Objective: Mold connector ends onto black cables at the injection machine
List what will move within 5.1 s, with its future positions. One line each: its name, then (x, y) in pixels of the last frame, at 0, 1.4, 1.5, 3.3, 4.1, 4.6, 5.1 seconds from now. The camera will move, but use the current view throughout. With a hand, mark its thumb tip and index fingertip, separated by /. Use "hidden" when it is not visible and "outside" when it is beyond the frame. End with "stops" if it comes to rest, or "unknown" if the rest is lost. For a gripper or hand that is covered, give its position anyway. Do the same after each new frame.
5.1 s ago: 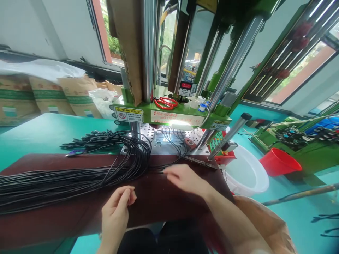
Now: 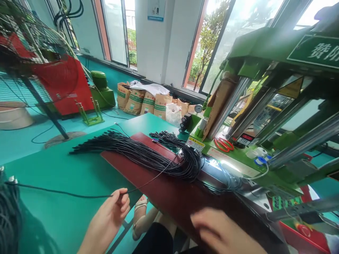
single black cable: (115, 195) (126, 179) (126, 182) hidden hidden hidden hidden
left hand: (123, 190)/(126, 190) (104, 119)/(108, 121) (99, 114)/(105, 117) unknown

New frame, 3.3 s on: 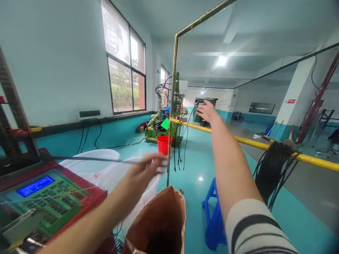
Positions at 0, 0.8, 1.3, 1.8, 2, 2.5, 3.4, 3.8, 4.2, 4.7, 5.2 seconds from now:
single black cable: (189, 121) (180, 134) (179, 140) hidden hidden hidden hidden hidden hidden hidden hidden
left hand: (159, 158)/(164, 157) (168, 189)/(172, 198) (122, 248)/outside unknown
right hand: (199, 108)/(199, 101) (178, 131)/(176, 131) (179, 139)/(178, 140) (146, 170)/(147, 162) outside unknown

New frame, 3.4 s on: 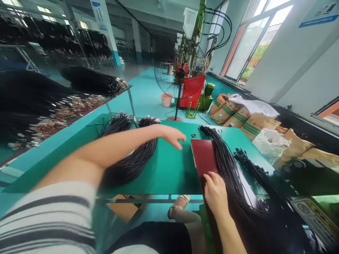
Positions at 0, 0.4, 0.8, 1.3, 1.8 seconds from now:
bundle of black cables with metal connectors: (135, 161) (135, 161) (121, 131) (124, 130) (132, 156)
left hand: (181, 150)/(186, 144) (101, 189)/(116, 164) (95, 141)/(102, 137) (101, 131)/(108, 127) (97, 150)/(109, 145)
right hand: (209, 183)/(204, 175) (207, 183)/(203, 177) (206, 183)/(204, 178) (136, 203)/(134, 198) (119, 147)/(106, 155)

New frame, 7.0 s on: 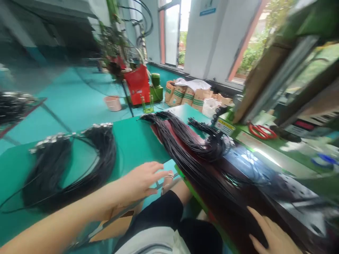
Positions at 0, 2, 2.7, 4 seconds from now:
small bunch of black cables: (254, 180) (254, 180) (255, 182) (268, 198)
left hand: (156, 189)/(166, 176) (247, 191)/(248, 186) (261, 168)/(263, 170) (278, 181)/(285, 187)

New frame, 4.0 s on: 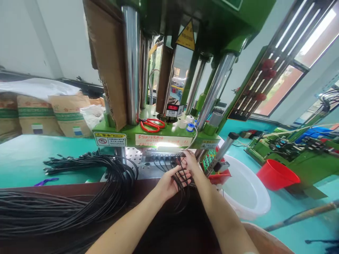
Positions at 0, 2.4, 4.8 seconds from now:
left hand: (179, 166)/(184, 166) outside unknown
right hand: (183, 148)/(181, 151) (98, 190)/(92, 176) unknown

